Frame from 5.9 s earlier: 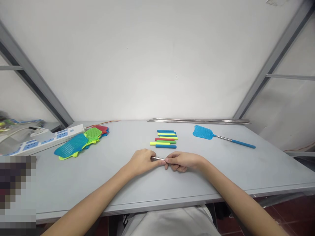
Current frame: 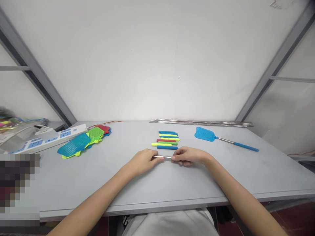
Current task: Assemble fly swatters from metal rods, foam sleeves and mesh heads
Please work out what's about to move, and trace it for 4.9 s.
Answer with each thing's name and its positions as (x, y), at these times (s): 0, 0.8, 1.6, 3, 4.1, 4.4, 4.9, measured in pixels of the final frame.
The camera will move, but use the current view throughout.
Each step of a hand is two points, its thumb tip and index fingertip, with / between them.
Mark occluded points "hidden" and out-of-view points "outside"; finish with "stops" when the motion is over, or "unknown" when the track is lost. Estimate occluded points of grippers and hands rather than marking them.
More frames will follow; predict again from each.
telescopic metal rod: (166, 157) (167, 160) (166, 162) (168, 148) (168, 156) (168, 156) (169, 154)
left hand: (163, 158)/(155, 163) (162, 161)/(157, 165) (163, 162)/(157, 169) (157, 147)/(155, 152) (161, 159)/(156, 163) (163, 159)/(157, 164) (162, 155)/(158, 161)
right hand: (174, 159)/(175, 164) (176, 159)/(175, 167) (175, 162)/(173, 167) (181, 149)/(178, 155) (180, 156)/(180, 160) (179, 157)/(180, 161) (178, 154)/(177, 159)

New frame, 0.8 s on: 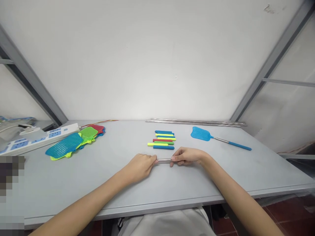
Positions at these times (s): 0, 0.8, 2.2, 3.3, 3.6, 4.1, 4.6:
telescopic metal rod: (163, 160) (162, 162) (164, 148) (165, 156) (165, 156) (165, 154) (164, 150)
left hand: (158, 162)/(153, 166) (159, 162)/(153, 170) (153, 147)/(151, 152) (157, 159)/(152, 164) (159, 159)/(153, 165) (158, 156)/(154, 161) (153, 150)/(149, 158)
right hand: (172, 159)/(171, 167) (171, 162)/(169, 168) (177, 150)/(174, 155) (176, 156)/(176, 160) (175, 157)/(176, 161) (174, 154)/(174, 159) (177, 150)/(175, 156)

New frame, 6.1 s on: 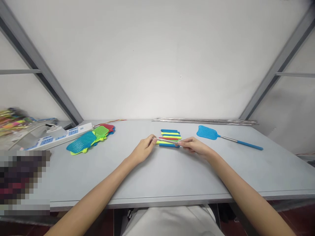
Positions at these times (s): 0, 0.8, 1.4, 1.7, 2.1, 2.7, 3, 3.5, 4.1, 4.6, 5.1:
blue mesh swatter head: (82, 142) (78, 145) (85, 139) (89, 136) (91, 134) (99, 117) (127, 107) (156, 94) (153, 114) (146, 116) (153, 124)
left hand: (157, 140)/(157, 144) (105, 131)/(94, 129) (101, 137)/(98, 137) (107, 137)/(97, 136) (98, 136)/(100, 132) (112, 126)/(118, 120) (129, 115)/(134, 113) (158, 106)/(156, 102) (154, 125)/(154, 121) (148, 126)/(149, 121) (152, 127)/(154, 124)

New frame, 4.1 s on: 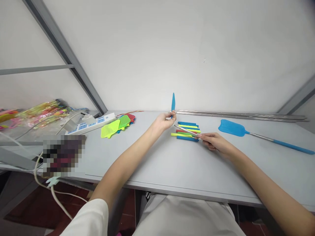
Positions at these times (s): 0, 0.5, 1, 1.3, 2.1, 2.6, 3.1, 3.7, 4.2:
telescopic metal rod: (190, 132) (190, 133) (191, 130) (191, 130) (190, 126) stops
blue mesh swatter head: (173, 103) (165, 105) (174, 114) (171, 114) (168, 113) (167, 112) (166, 111) stops
left hand: (172, 116)/(172, 112) (165, 116)/(166, 112) (170, 118)/(172, 115) (171, 117)/(172, 116) (168, 113)/(167, 112) (171, 113)/(170, 115) (172, 115)/(169, 118) (171, 115)/(170, 119) (170, 115)/(170, 121)
right hand: (200, 135)/(196, 139) (200, 135)/(196, 140) (201, 133)/(197, 138) (201, 133)/(197, 138) (202, 131)/(202, 138) (202, 131)/(206, 140) (203, 131)/(203, 138) stops

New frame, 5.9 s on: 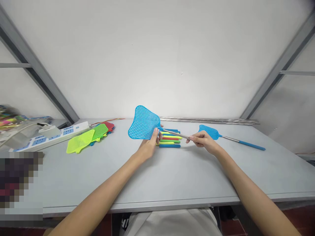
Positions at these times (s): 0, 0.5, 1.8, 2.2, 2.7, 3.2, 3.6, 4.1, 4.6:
telescopic metal rod: (176, 134) (171, 141) (168, 139) (165, 140) (166, 141) (168, 140) (171, 142) (171, 143) (169, 143)
blue mesh swatter head: (144, 123) (156, 121) (133, 121) (134, 122) (131, 122) (133, 123) (137, 122) (137, 123) (139, 126)
left hand: (157, 130)/(162, 133) (157, 128)/(167, 135) (143, 127)/(154, 122) (144, 127)/(156, 125) (146, 128)/(157, 131) (151, 128)/(161, 132) (153, 129)/(164, 131) (153, 129)/(164, 134) (154, 130)/(162, 137)
right hand: (190, 137)/(187, 144) (186, 141)/(182, 149) (182, 140)/(176, 149) (178, 143)/(175, 154) (178, 143)/(177, 153) (179, 142)/(179, 152) (179, 142)/(181, 153) (178, 143)/(178, 154) (177, 145)/(177, 154)

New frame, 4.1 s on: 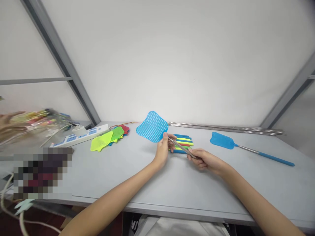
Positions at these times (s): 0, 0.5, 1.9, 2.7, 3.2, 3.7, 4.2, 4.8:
telescopic metal rod: (183, 148) (181, 148) (184, 150) (186, 151) (187, 153) (186, 151) (187, 150) (188, 147)
blue mesh swatter head: (152, 127) (153, 130) (154, 133) (154, 134) (155, 134) (155, 132) (155, 131) (155, 127)
left hand: (166, 133)/(176, 139) (167, 134)/(174, 141) (171, 136)/(179, 146) (172, 137)/(180, 147) (174, 138)/(184, 146) (173, 137)/(183, 146) (174, 138)/(181, 143) (183, 146)/(182, 145)
right hand: (190, 149)/(190, 160) (189, 150)/(189, 160) (191, 150)/(195, 161) (192, 150)/(195, 161) (191, 152)/(196, 161) (191, 151)/(195, 161) (192, 150)/(195, 160) (193, 145)/(199, 158)

